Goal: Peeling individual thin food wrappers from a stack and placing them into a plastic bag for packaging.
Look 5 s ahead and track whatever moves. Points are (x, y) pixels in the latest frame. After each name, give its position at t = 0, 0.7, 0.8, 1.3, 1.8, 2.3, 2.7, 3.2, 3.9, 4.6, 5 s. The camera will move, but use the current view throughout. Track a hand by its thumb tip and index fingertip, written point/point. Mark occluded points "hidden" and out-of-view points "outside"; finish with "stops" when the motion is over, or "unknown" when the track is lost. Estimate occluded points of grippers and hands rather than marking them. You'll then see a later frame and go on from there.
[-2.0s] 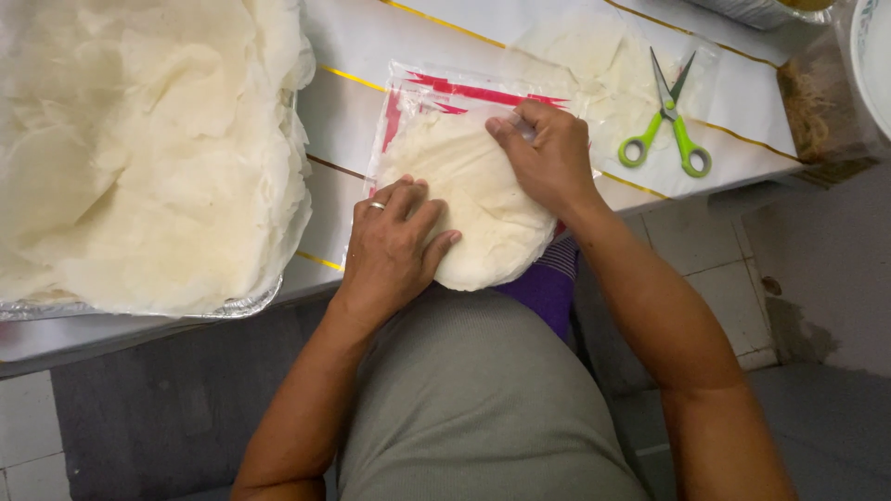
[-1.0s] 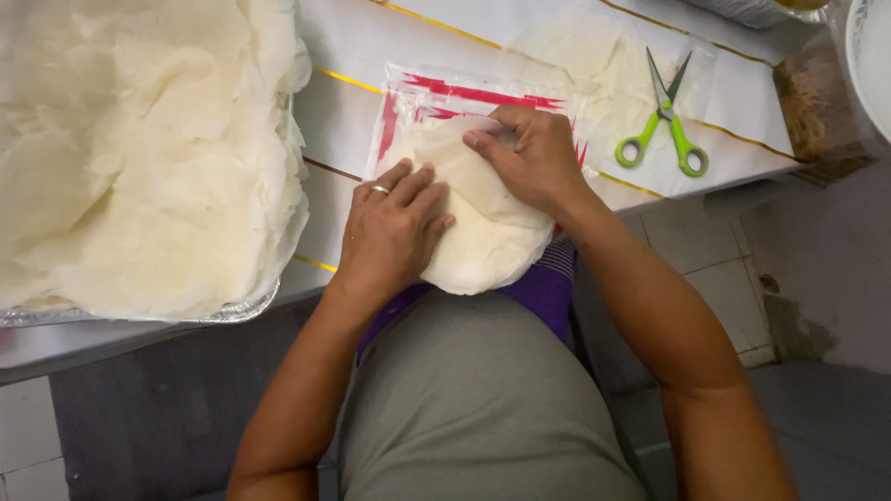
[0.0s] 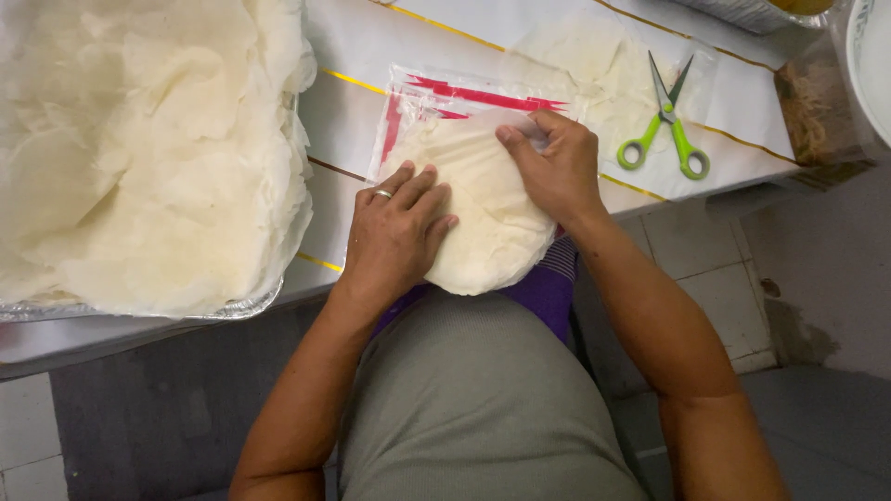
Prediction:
left hand: (456, 215)/(449, 190) (456, 217)/(449, 189) (456, 217)/(449, 189) (456, 217)/(449, 189) (454, 216)/(449, 190) (456, 215)/(450, 189) (455, 216)/(449, 190) (454, 215)/(448, 183) (474, 210)/(468, 170) (465, 209)/(459, 172) (465, 209)/(459, 173)
right hand: (510, 129)/(517, 136) (521, 126)/(530, 135) (525, 127)/(532, 137) (525, 125)/(533, 140) (495, 153)/(502, 151) (494, 172)/(491, 158) (500, 166)/(498, 153) (496, 173)/(496, 160) (493, 179)/(495, 159) stops

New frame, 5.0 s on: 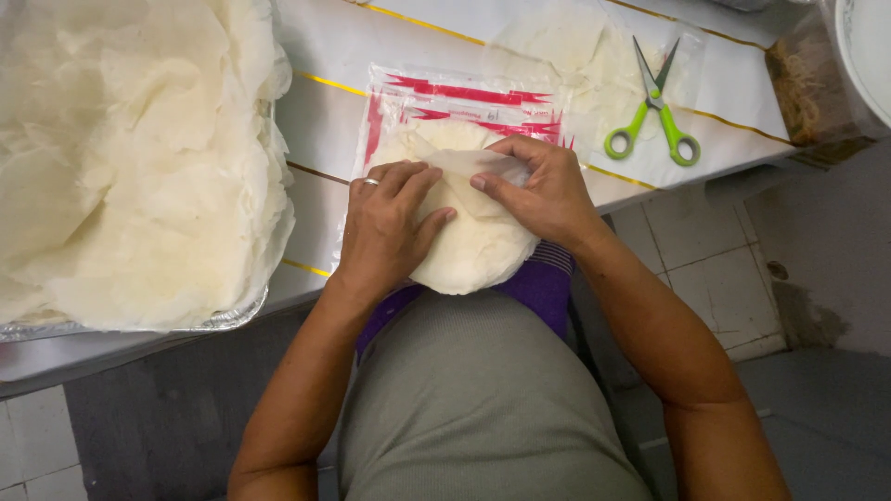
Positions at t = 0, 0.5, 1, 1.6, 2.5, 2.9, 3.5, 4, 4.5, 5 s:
thin translucent round food wrapper: (462, 177) (462, 178) (462, 176) (461, 177) (463, 183) (463, 182) (473, 182) (480, 174) (486, 165) (495, 181)
left hand: (448, 210)/(440, 174) (448, 210)/(440, 175) (447, 211)/(440, 175) (450, 209)/(437, 178) (446, 204)/(435, 171) (448, 194)/(436, 165) (458, 177)/(461, 164) (462, 177)/(465, 155) (460, 139)/(462, 138) (494, 161)/(494, 154)
right hand: (474, 180)/(478, 161) (474, 180)/(478, 162) (472, 181)/(480, 163) (472, 179)/(479, 165) (475, 183)/(476, 168) (473, 187)/(474, 173) (479, 196)/(479, 179) (494, 182)/(493, 158) (505, 175)/(511, 138) (515, 175)/(533, 138)

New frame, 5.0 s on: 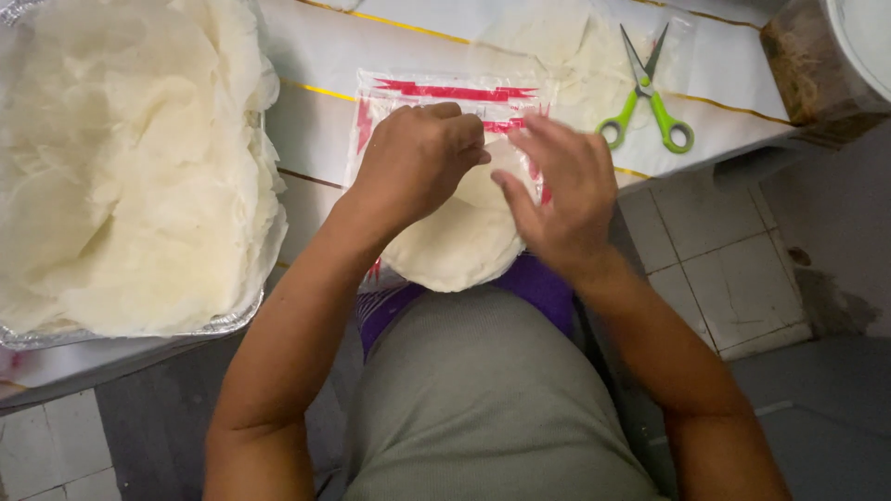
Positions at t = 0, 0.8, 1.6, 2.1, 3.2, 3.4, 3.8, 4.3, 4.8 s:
thin translucent round food wrapper: (480, 174) (475, 163) (476, 165) (499, 178) (475, 164) (473, 164) (468, 158) (466, 155) (461, 152)
left hand: (478, 154)/(477, 147) (466, 123)/(447, 129) (473, 133)/(457, 133) (474, 172)/(480, 161) (472, 120)/(449, 127) (470, 116)/(447, 122) (461, 112)/(441, 118) (456, 107)/(437, 115) (448, 104)/(429, 116)
right hand: (495, 166)/(510, 128) (449, 254)/(446, 235) (448, 251)/(445, 236) (445, 253)/(447, 236) (448, 247)/(446, 230) stops

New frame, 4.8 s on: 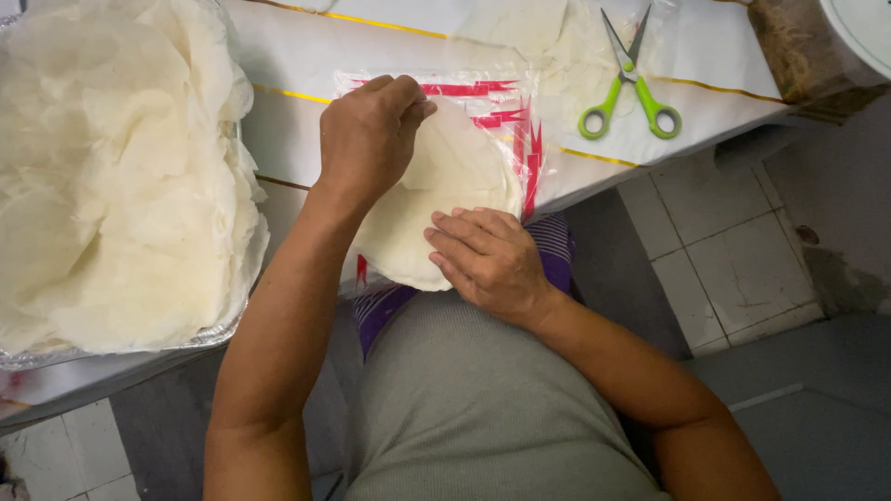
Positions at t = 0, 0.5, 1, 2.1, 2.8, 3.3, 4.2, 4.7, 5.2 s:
thin translucent round food wrapper: (440, 150) (437, 150) (436, 150) (430, 149) (447, 159) (437, 152) (424, 144) (417, 141) (414, 139)
left hand: (423, 102)/(404, 116) (419, 102)/(399, 118) (414, 104)/(398, 116) (407, 103)/(391, 117) (424, 137)/(424, 131) (414, 117)/(396, 134) (398, 107)/(381, 129) (387, 104)/(367, 128) (380, 101)/(360, 126)
right hand: (432, 248)/(427, 233) (431, 248)/(427, 233) (432, 248)/(427, 233) (431, 249)/(426, 234) (426, 246)/(428, 216) stops

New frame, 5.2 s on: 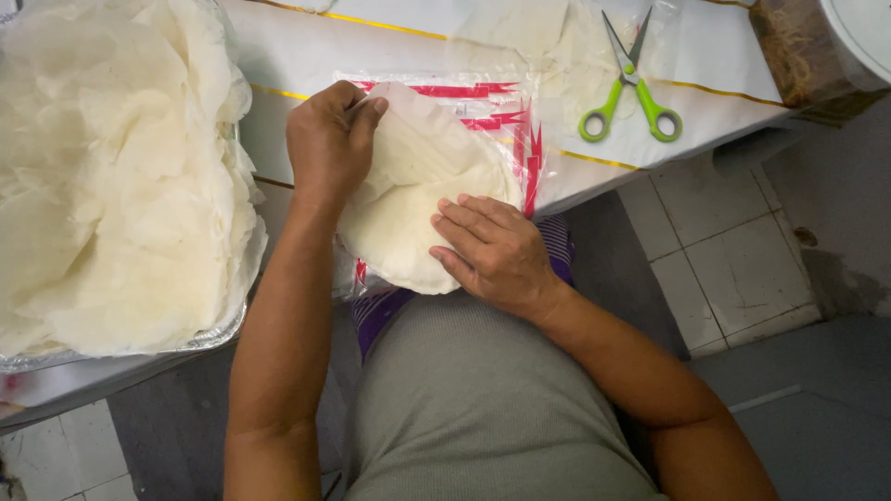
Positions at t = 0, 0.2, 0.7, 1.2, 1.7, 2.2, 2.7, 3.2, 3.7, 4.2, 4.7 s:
thin translucent round food wrapper: (414, 141) (410, 139) (403, 133) (395, 130) (390, 128) (384, 125) (390, 121) (384, 117) (374, 114) (363, 108) (377, 105)
left hand: (379, 103)/(359, 127) (373, 103)/(349, 130) (361, 97)/(335, 125) (352, 92)/(334, 119) (344, 89)/(326, 123) (333, 81)/(314, 116) (341, 82)/(325, 114) (333, 71)/(323, 96) (306, 66)/(297, 95) (284, 61)/(283, 87) (305, 54)/(304, 84)
right hand: (432, 242)/(435, 218) (430, 245)/(434, 217) (433, 244)/(436, 220) (432, 243)/(435, 219) (431, 245)/(436, 218) (432, 244)/(435, 219) (427, 222)/(438, 190) (431, 219)/(439, 191) (433, 217)/(438, 190) (434, 218)/(439, 191) (413, 220)/(422, 178)

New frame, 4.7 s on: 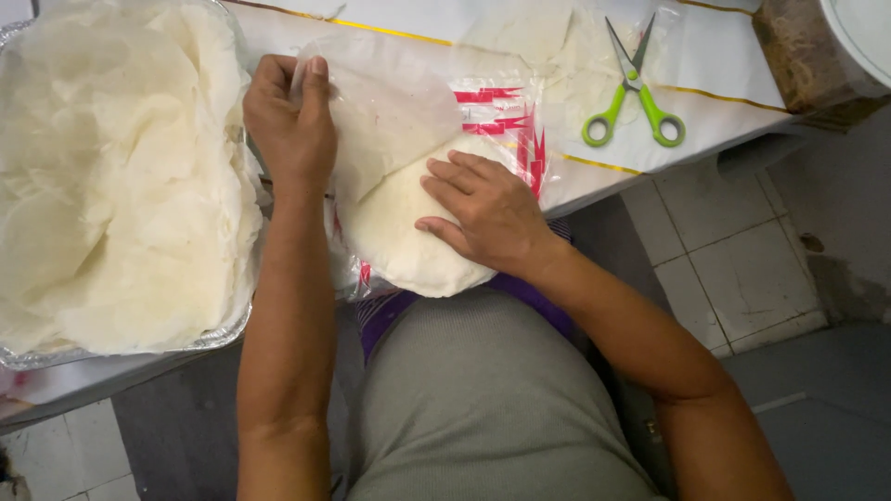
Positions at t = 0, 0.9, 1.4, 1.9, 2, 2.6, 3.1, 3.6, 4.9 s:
thin translucent round food wrapper: (383, 110) (357, 111) (364, 93) (368, 86) (362, 87) (345, 91) (335, 83) (333, 74) (373, 67)
left hand: (313, 60)/(312, 89) (273, 54)/(276, 81) (286, 31)/(285, 66) (288, 18)/(284, 49) (280, 20)/(275, 55) (250, 23)/(250, 62) (233, 13)/(238, 51) outside/(234, 35) (339, 2)/(341, 16)

